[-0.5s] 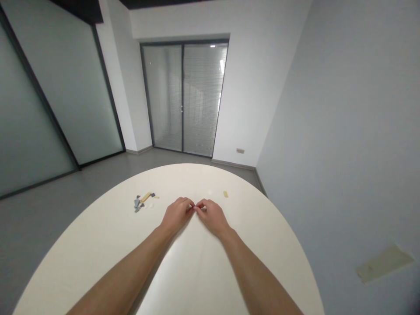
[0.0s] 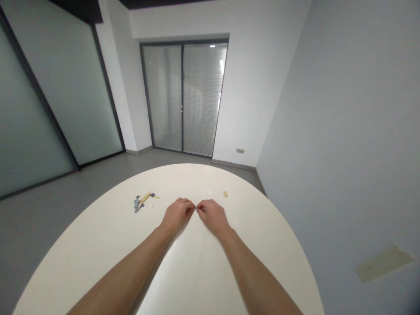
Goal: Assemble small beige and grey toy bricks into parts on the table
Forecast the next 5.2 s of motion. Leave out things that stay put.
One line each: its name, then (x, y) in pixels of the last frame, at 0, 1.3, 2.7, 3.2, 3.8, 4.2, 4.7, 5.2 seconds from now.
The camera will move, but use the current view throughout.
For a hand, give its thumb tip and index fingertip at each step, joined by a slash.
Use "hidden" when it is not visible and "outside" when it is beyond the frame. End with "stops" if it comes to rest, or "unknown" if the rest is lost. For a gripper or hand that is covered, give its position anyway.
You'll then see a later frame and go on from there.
small grey toy brick: hidden (196, 207) (198, 203) (200, 194) stops
right hand: (199, 209)/(197, 209) (200, 208)/(197, 208) (202, 208)/(198, 207) (198, 207)/(198, 198) stops

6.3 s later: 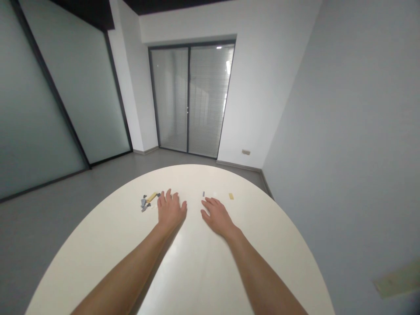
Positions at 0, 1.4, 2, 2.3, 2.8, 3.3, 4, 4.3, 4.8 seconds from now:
long beige toy brick: (152, 197) hidden (203, 207) stops
left hand: (184, 202)/(177, 194) (162, 191)/(162, 188) (198, 209)/(203, 206) (198, 208)/(201, 203) (198, 207)/(202, 205) stops

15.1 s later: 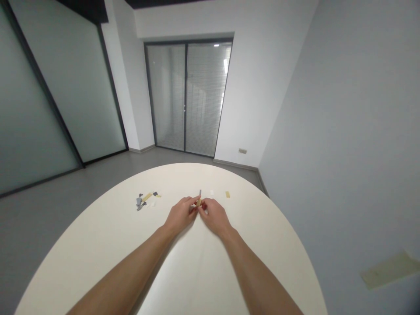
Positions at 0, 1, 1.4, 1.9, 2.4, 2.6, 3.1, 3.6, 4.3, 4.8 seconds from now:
right hand: (201, 207)/(200, 208) (203, 202)/(202, 203) (205, 200)/(204, 204) (205, 201)/(203, 204) (200, 204)/(202, 206) (200, 204)/(202, 206) (200, 204)/(201, 206) (203, 201)/(202, 204) (205, 199)/(203, 203) (204, 203)/(201, 199)

